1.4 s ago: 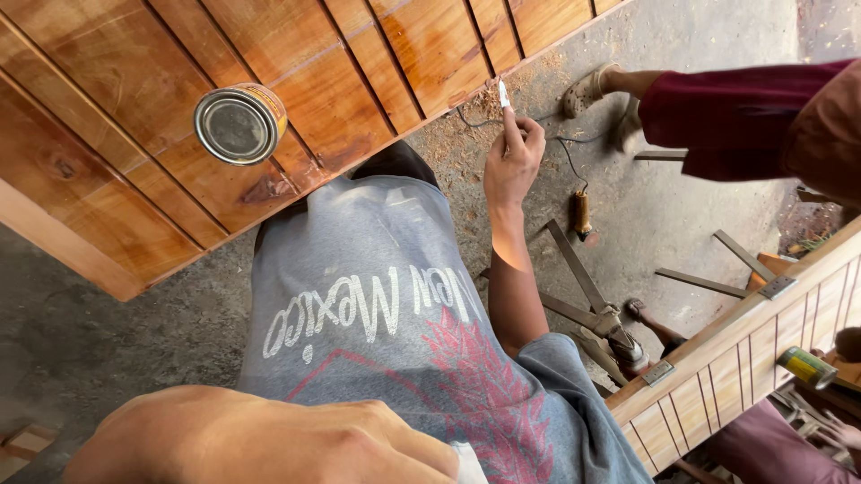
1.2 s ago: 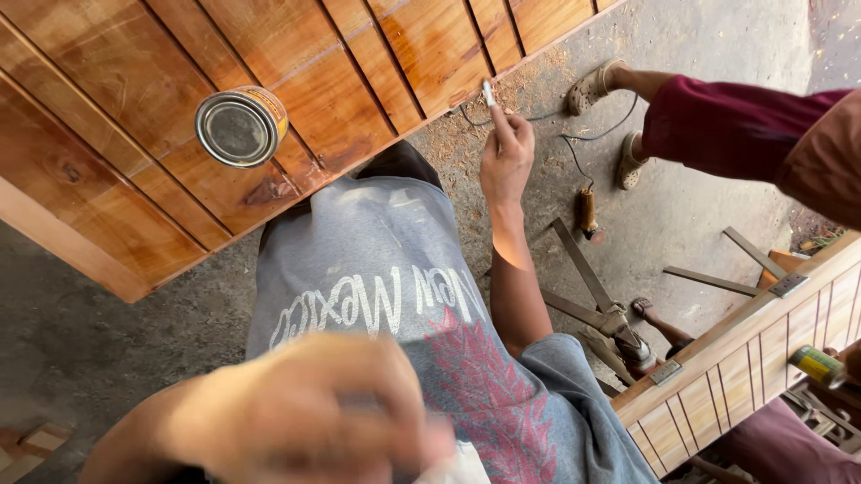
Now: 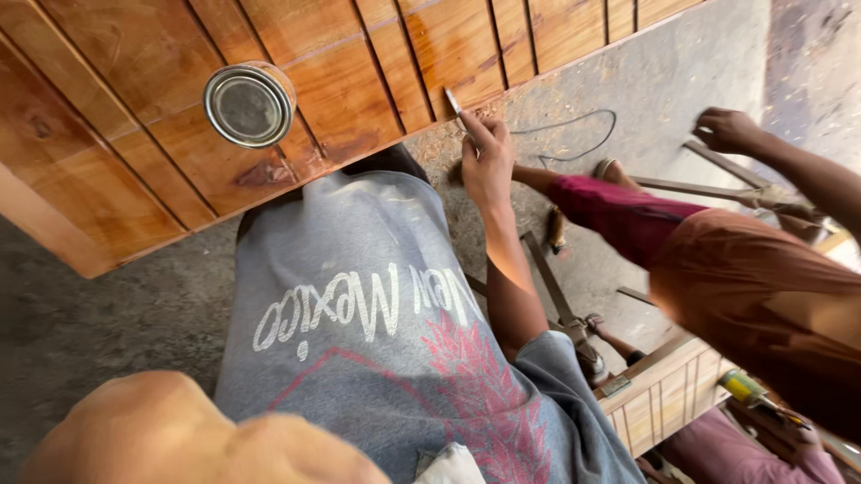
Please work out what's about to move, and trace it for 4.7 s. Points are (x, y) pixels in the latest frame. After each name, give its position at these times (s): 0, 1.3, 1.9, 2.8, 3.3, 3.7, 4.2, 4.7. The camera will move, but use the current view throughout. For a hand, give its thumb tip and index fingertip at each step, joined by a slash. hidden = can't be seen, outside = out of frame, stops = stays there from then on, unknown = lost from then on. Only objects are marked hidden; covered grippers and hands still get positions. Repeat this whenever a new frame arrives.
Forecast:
small yellow-labelled tin can: (252, 104) (252, 104) (264, 99) (274, 104) (287, 115) (292, 122) (291, 116) (262, 95)
black-handled knife: (460, 114) (440, 141) (465, 123) (357, 147) (398, 182) (495, 201) (503, 165) (634, 164)
round metal can lid: (246, 106) (246, 106) (259, 102) (247, 109) (279, 122) (288, 129) (287, 121) (251, 94)
left hand: (359, 270)/(353, 221) (359, 298)/(354, 237) (312, 129)/(281, 58) (276, 128)/(234, 85) (315, 140)/(278, 96) (327, 148)/(299, 95) (328, 136)/(292, 83) (297, 108)/(262, 82)
right hand: (473, 134)/(471, 106) (445, 171)/(438, 147) (468, 142)/(472, 114) (378, 172)/(351, 148) (407, 210)/(405, 184) (490, 224)/(508, 199) (500, 188)/(519, 158) (626, 181)/(644, 157)

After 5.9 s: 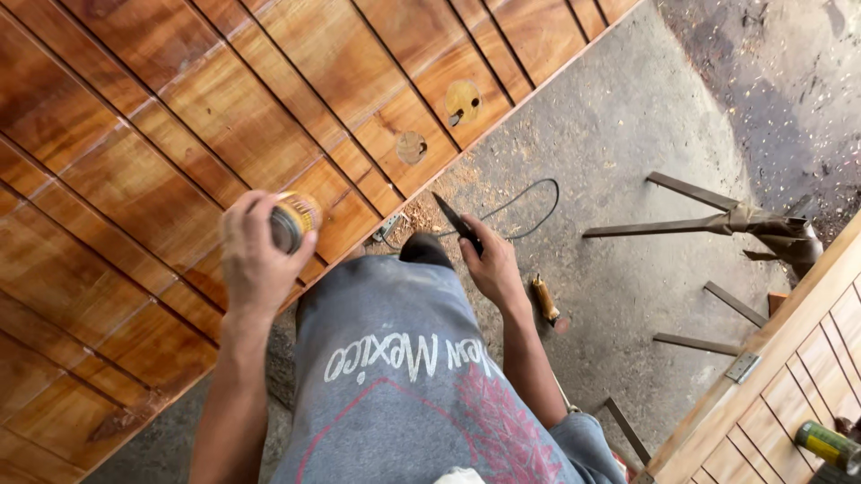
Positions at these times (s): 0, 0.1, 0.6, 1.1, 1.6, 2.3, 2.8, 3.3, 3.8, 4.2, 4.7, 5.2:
small yellow-labelled tin can: (291, 222) (308, 211) (311, 200) (333, 195) (319, 193) (315, 193) (329, 188) (310, 204) stops
black-handled knife: (457, 223) (460, 217) (461, 162) (444, 156) (427, 157) (450, 153) (405, 169) (448, 144) (447, 144) (447, 144) (445, 154) (435, 164)
round metal can lid: (281, 230) (301, 219) (310, 208) (326, 207) (316, 202) (292, 200) (333, 189) (309, 212) stops
left hand: (312, 230)/(271, 193) (330, 225)/(298, 186) (338, 208)/(313, 181) (344, 192)/(313, 177) (342, 186)/(306, 172) (309, 206)/(285, 177) (350, 200)/(329, 165) (338, 203)/(300, 184) stops
right hand: (462, 240)/(465, 213) (465, 236)/(466, 208) (468, 175)/(467, 153) (452, 168)/(453, 117) (435, 173)/(455, 118) (475, 164)/(464, 143) (421, 176)/(416, 166) (462, 151)/(464, 145) (461, 147)/(463, 143) (460, 148)/(463, 144) (459, 162)/(464, 153) (452, 184)/(442, 157)

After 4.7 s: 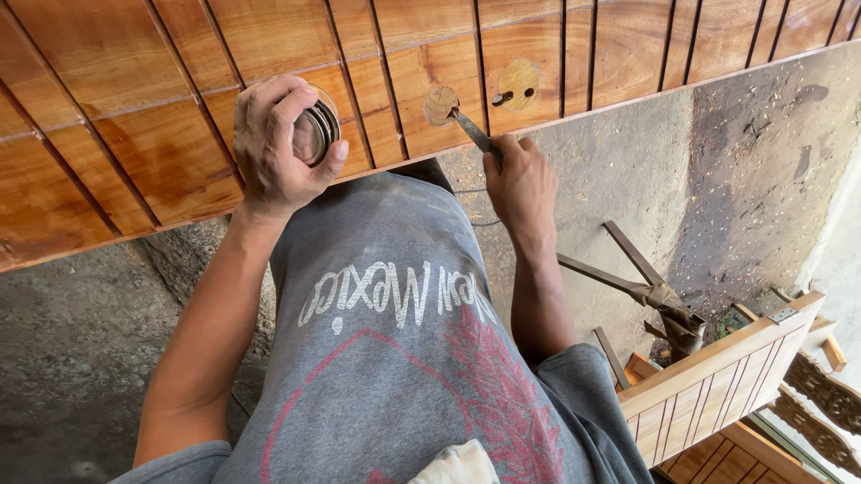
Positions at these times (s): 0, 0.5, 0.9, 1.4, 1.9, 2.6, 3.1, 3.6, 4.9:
right hand: (488, 153)/(497, 145) (469, 173)/(474, 139) (478, 169)/(480, 138) (471, 168)/(478, 137) (472, 173)/(478, 144) (459, 173)/(477, 144) (479, 168)/(482, 142) (465, 166)/(472, 139) (490, 157)/(489, 142)

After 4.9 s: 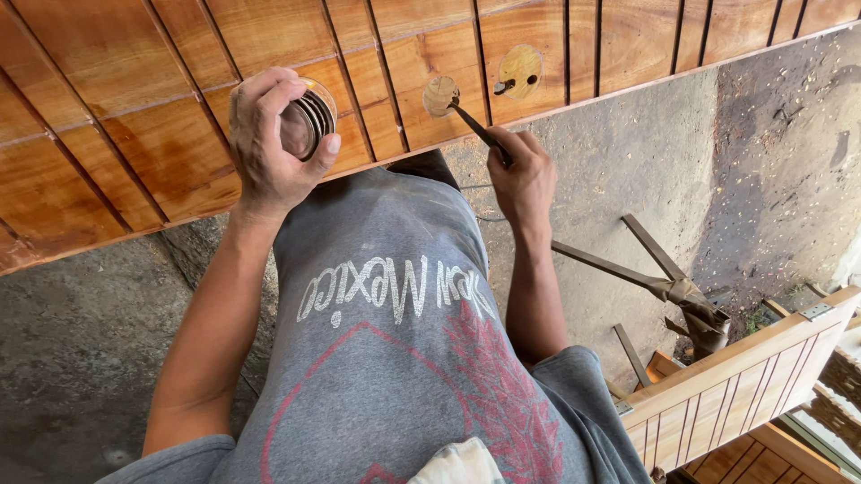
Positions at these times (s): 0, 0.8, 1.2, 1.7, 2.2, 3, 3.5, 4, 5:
small yellow-labelled tin can: (305, 118) (302, 123) (288, 121) (324, 133) (316, 130) (192, 102) stops
black-handled knife: (480, 130) (445, 80) (437, 111) (379, 146) (471, 146) (391, 129) (387, 132) (392, 130) (377, 131)
round metal can lid: (297, 128) (297, 129) (261, 120) (323, 136) (313, 135) (185, 111) stops
left hand: (341, 134)/(300, 86) (342, 134)/(303, 87) (283, 136)/(269, 79) (335, 163)/(331, 97) (359, 146)/(324, 96) (225, 136)/(199, 86) (221, 117)/(200, 83) stops
right hand: (491, 148)/(490, 132) (453, 99)/(468, 101) (453, 133)/(452, 110) (392, 157)/(386, 141) (484, 160)/(486, 143) (398, 159)/(398, 134) (388, 163)/(389, 139) (388, 160)/(393, 134) (375, 168)/(377, 140)

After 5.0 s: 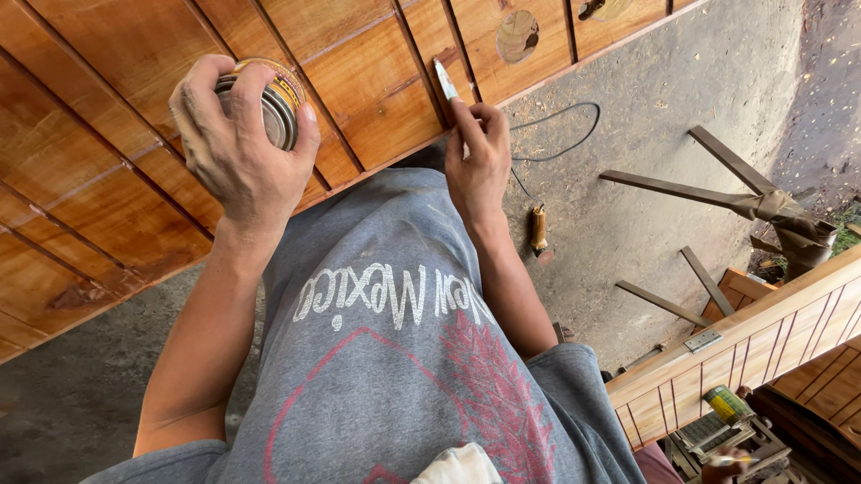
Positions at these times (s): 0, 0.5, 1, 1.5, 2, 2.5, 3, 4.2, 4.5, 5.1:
small yellow-labelled tin can: (261, 105) (266, 110) (314, 38) (319, 46) (321, 42) (325, 43) (316, 35) stops
black-handled knife: (451, 94) (464, 82) (474, 132) (489, 161) (458, 153) (433, 114) (483, 116) (504, 66) (520, 55) (493, 58)
round metal can lid: (254, 114) (257, 118) (311, 43) (315, 49) (319, 45) (321, 45) (311, 39) stops
left hand: (293, 110)/(266, 82) (288, 118)/(274, 83) (336, 49)/outside (342, 51)/outside (339, 46)/outside (346, 44)/outside (339, 48)/(330, 2) stops
right hand: (453, 137)/(453, 105) (462, 116)/(462, 85) (474, 155)/(479, 133) (496, 182)/(503, 164) (469, 171)/(469, 152) (440, 145)/(435, 119) (479, 131)/(481, 102) (503, 96)/(505, 67) (524, 80)/(527, 51) (504, 91)/(504, 57)

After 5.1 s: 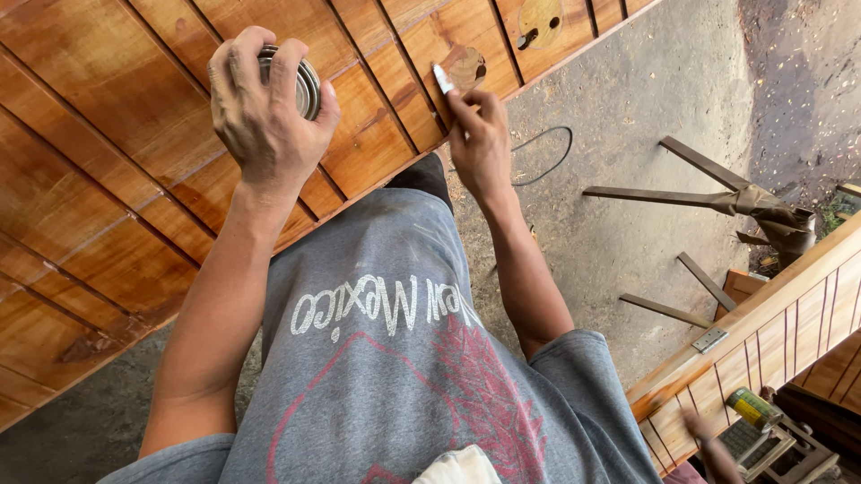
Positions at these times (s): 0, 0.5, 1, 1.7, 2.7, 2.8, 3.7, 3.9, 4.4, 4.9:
small yellow-labelled tin can: (289, 83) (288, 86) (289, 84) (290, 82) (285, 84) (289, 85) (288, 85) (288, 88) (326, 145) (313, 165)
black-handled knife: (448, 90) (473, 80) (453, 94) (467, 79) (488, 58) (486, 61) (488, 58) (501, 59) (454, 142) (423, 152)
round metal can lid: (285, 87) (284, 90) (285, 88) (286, 86) (281, 88) (284, 89) (283, 88) (284, 91) (324, 148) (312, 167)
left hand: (309, 95)/(299, 60) (308, 92)/(297, 60) (310, 91)/(297, 56) (312, 96)/(300, 63) (309, 95)/(295, 60) (311, 94)/(298, 61) (316, 86)/(298, 62) (318, 85)/(296, 56) (358, 149)/(338, 119) (351, 166)/(328, 145)
right hand: (462, 117)/(457, 88) (473, 110)/(472, 85) (472, 106)/(466, 85) (481, 103)/(477, 75) (490, 92)/(493, 60) (492, 91)/(493, 61) (492, 90)/(494, 62) (493, 85)/(496, 61) (465, 152)/(462, 138) (441, 169)/(434, 139)

